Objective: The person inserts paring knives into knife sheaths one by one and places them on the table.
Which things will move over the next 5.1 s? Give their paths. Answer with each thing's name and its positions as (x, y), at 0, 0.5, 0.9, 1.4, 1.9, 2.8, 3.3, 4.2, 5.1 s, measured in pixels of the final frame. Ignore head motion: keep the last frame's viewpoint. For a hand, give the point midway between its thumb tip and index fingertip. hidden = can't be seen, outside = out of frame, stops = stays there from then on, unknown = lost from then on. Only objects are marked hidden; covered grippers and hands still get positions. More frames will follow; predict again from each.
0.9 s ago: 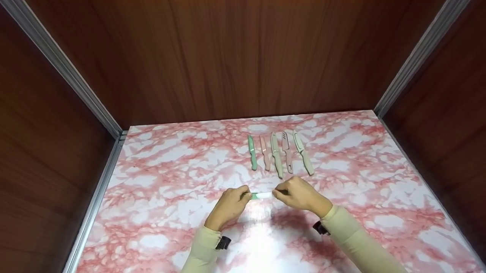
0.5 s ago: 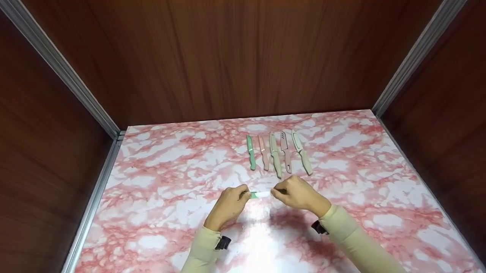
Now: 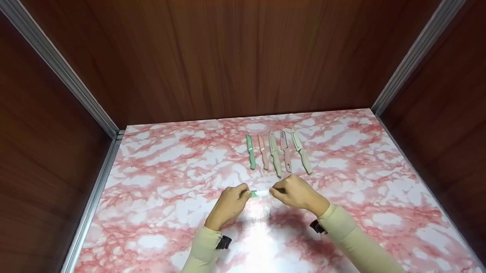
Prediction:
green paring knife: (270, 192) (268, 193) (265, 194) (264, 193) (267, 194) (265, 195) (274, 188) (306, 156) (317, 153)
green knife sheath: (251, 195) (252, 196) (252, 196) (253, 195) (257, 196) (256, 196) (258, 190) (296, 150) (310, 143)
left hand: (254, 193) (255, 194) (254, 194) (256, 194) (259, 194) (259, 195) (246, 195) (224, 202) (216, 206)
right hand: (279, 191) (274, 192) (273, 192) (273, 192) (275, 193) (271, 194) (280, 187) (312, 158) (322, 154)

